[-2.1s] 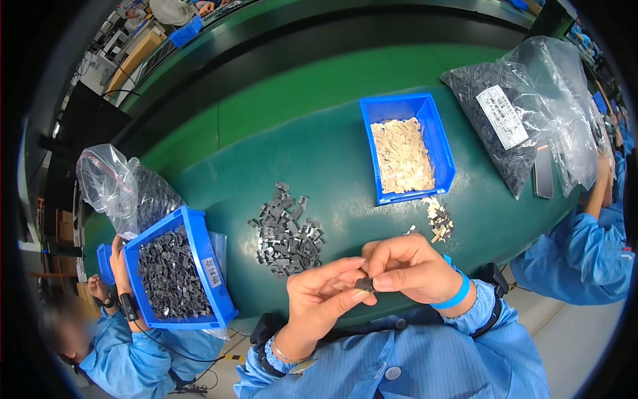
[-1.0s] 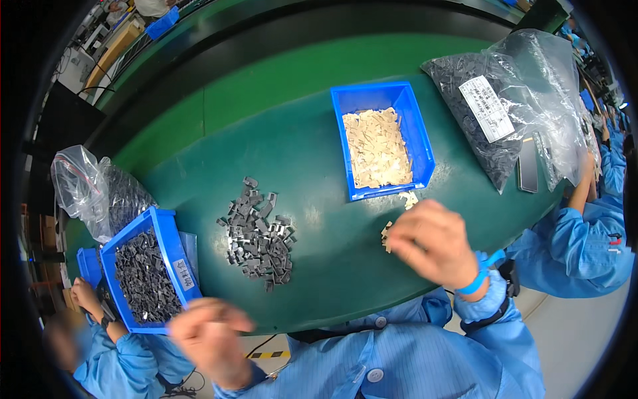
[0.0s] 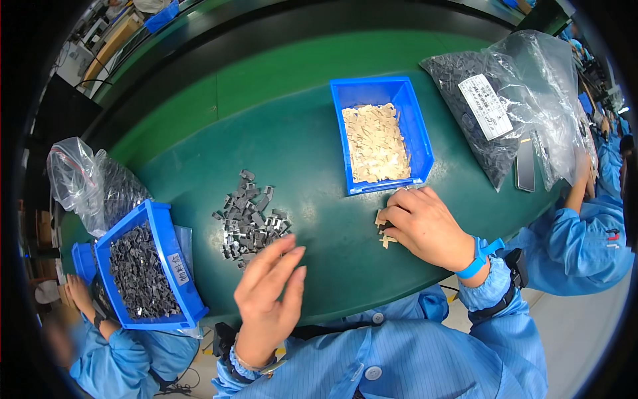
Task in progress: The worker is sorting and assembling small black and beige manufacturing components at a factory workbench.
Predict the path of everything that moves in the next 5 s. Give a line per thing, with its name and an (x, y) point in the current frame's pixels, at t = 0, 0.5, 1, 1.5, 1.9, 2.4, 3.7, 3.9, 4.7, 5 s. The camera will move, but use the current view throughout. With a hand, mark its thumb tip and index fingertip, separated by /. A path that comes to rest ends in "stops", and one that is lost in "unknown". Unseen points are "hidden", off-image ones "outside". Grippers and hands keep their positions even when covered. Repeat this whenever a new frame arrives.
small black adhesive strip: hidden hidden hidden hidden hidden (392, 223) (350, 256) (342, 262) (319, 259) (321, 260)
left hand: (297, 271)/(297, 249) (329, 268)/(332, 252) (344, 262)/(348, 244) (348, 261)/(355, 244) (349, 258)/(355, 242) (352, 255)/(355, 232) (334, 265)/(340, 259) (334, 270)/(341, 265) (320, 265)/(322, 250) (310, 258)/(308, 242)
right hand: (391, 228)/(391, 222) (386, 231)/(386, 219) (393, 228)/(387, 218) (399, 229)/(387, 217) (398, 226)/(388, 213) (394, 221)/(393, 212) (352, 264)/(349, 253) (356, 255)/(355, 247) (335, 263)/(333, 257) (332, 258)/(324, 253)

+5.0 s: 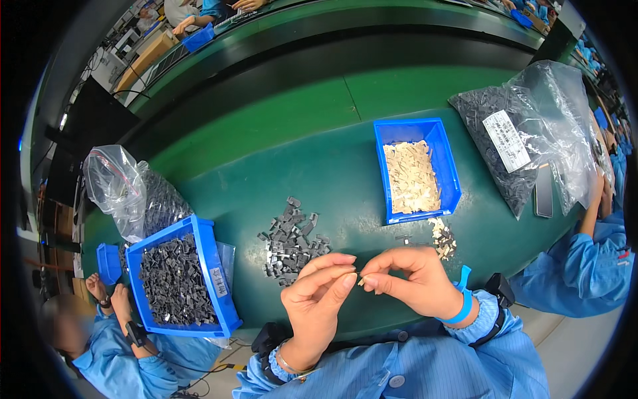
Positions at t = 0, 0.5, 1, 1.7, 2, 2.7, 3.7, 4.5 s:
small black adhesive strip: (361, 280) (358, 276) (363, 277) (354, 293) (366, 299) (417, 233) (421, 220) hidden
left hand: (351, 278)/(350, 264) (355, 284)/(354, 272) (354, 285)/(360, 275) (347, 298)/(350, 299) (358, 308)/(366, 309) (316, 240)/(304, 226) (354, 232)/(346, 224) (364, 305)/(373, 273)
right hand: (371, 279)/(364, 274) (366, 281)/(359, 276) (371, 281)/(368, 275) (437, 197)/(437, 195) (374, 291)/(376, 285) (420, 237)/(422, 235) (420, 244)/(423, 227) (379, 296)/(385, 270)

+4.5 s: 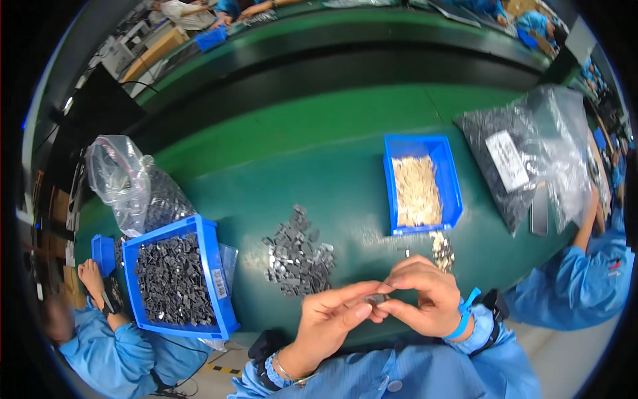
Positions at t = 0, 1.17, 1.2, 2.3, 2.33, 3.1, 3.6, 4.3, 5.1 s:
black plastic housing: (376, 298) (373, 291) (372, 291) (372, 294) (372, 294) (378, 304) (376, 298) (374, 344) hidden
left hand: (367, 311)/(377, 280) (370, 302)/(371, 281) (370, 302)/(371, 281) (370, 305)/(370, 286) (370, 305)/(370, 286) (374, 311)/(380, 280) (377, 307)/(385, 279) (360, 347)/(371, 333) (245, 295)/(233, 273)
right hand: (382, 302)/(391, 277) (385, 291)/(387, 286) (385, 291)/(387, 286) (376, 295)/(386, 285) (376, 294)/(386, 283) (390, 299)/(392, 301) (382, 294)/(387, 297) (383, 341)/(401, 316) (409, 257)/(412, 248)

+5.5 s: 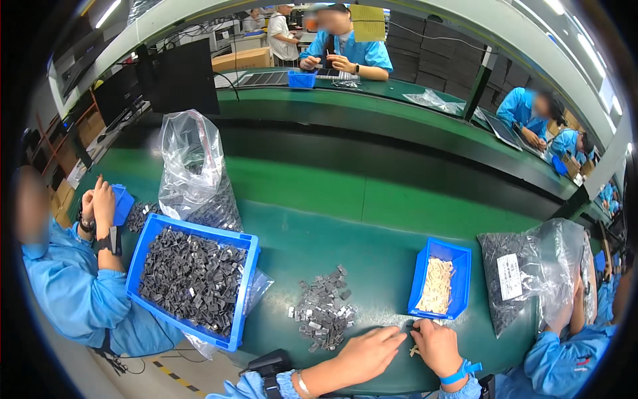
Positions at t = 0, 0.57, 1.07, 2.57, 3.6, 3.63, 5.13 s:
left hand: (396, 350)/(403, 334) (399, 349)/(404, 333) (402, 349)/(404, 338) (393, 355)/(399, 357) (386, 357)/(389, 351) (386, 358)/(389, 352) (386, 348)/(392, 342)
right hand: (414, 334)/(419, 328) (412, 336)/(419, 334) (414, 336)/(419, 335) (413, 348)/(416, 339) (398, 362)/(403, 351) (398, 361)/(402, 351) (396, 348)/(399, 343)

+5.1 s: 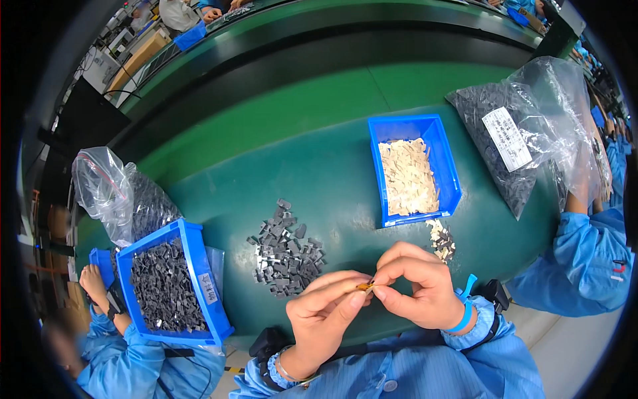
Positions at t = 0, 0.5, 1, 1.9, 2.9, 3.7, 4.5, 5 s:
small black adhesive strip: (366, 285) (364, 283) (370, 279) hidden (354, 329) (407, 272) (394, 279) (381, 287)
left hand: (362, 294)/(368, 284) (361, 292)/(361, 279) (361, 288)/(365, 277) (308, 281)/(318, 278) (346, 339)/(355, 342) (292, 257)/(286, 246) (351, 311)/(359, 282) (364, 311)/(369, 287)
right hand: (376, 290)/(377, 282) (370, 292)/(370, 282) (371, 287)/(368, 278) (585, 230)/(591, 222) (361, 326)/(362, 323) (410, 278)/(415, 271) (386, 309)/(399, 280) (380, 308)/(387, 285)

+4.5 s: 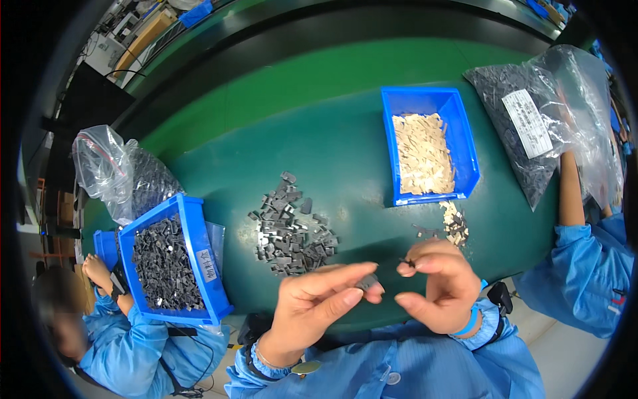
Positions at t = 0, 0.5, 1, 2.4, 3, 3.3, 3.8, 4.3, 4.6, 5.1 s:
small black adhesive strip: (408, 262) (393, 270) (384, 269) (381, 270) (381, 272) (383, 273) hidden hidden hidden hidden
black plastic housing: (367, 282) (376, 283) (376, 277) (376, 277) (377, 278) (379, 279) (377, 287) (374, 297) (375, 293) (380, 311)
left hand: (359, 295)/(369, 263) (372, 296)/(380, 269) (370, 292)/(372, 267) (372, 289)/(372, 268) (369, 287)/(370, 271) (368, 288)/(368, 273) (370, 293)/(376, 274) (379, 305)/(385, 277) (369, 304)/(378, 277) (355, 314)/(372, 301)
right hand: (397, 294)/(413, 263) (390, 294)/(399, 269) (390, 279)/(391, 272) (383, 283)/(390, 277) (382, 285)/(390, 280) (380, 285)/(390, 276) (387, 291)/(388, 284) (378, 291)/(388, 297) (387, 287)/(382, 296) (376, 311)/(398, 294)

